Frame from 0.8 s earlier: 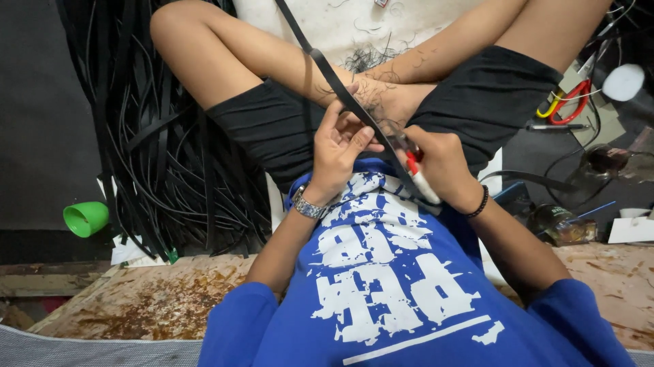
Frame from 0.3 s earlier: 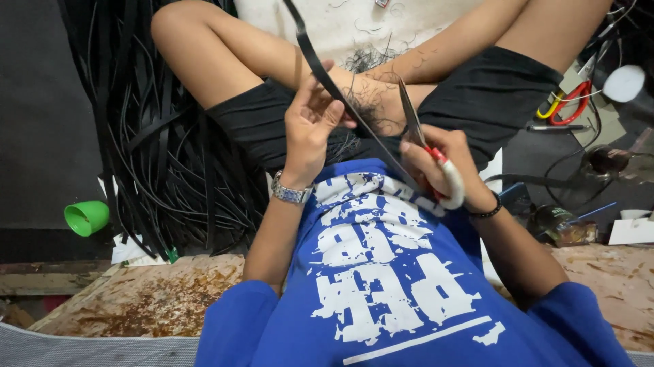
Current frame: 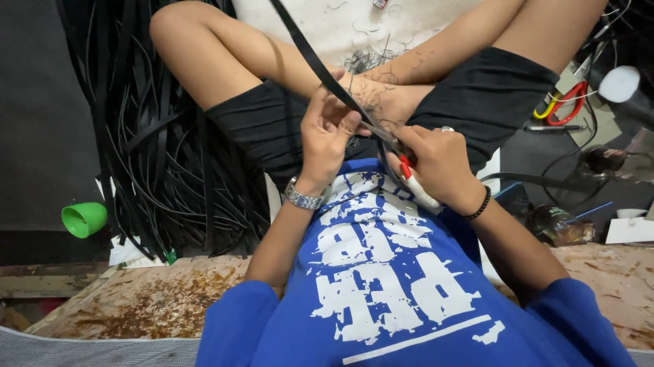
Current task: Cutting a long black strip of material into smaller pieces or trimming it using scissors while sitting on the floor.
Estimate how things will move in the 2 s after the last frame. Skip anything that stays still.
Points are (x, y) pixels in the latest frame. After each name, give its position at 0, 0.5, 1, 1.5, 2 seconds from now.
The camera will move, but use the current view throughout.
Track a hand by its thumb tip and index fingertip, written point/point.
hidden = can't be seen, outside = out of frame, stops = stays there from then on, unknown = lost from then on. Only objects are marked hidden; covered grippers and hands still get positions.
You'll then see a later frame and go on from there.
long black strip: (353, 105) (359, 107) (367, 116) (362, 116) (362, 112)
scissors with red and white handles: (402, 160) (402, 158) (419, 152) (431, 150) (405, 160)
left hand: (359, 113)/(338, 68) (370, 121)/(348, 75) (374, 126)/(353, 83) (350, 103)/(334, 60) (358, 115)/(333, 73)
right hand: (390, 153)/(398, 143) (390, 152)/(404, 147) (398, 143)/(405, 143) (407, 142)/(409, 151) (394, 155)/(407, 146)

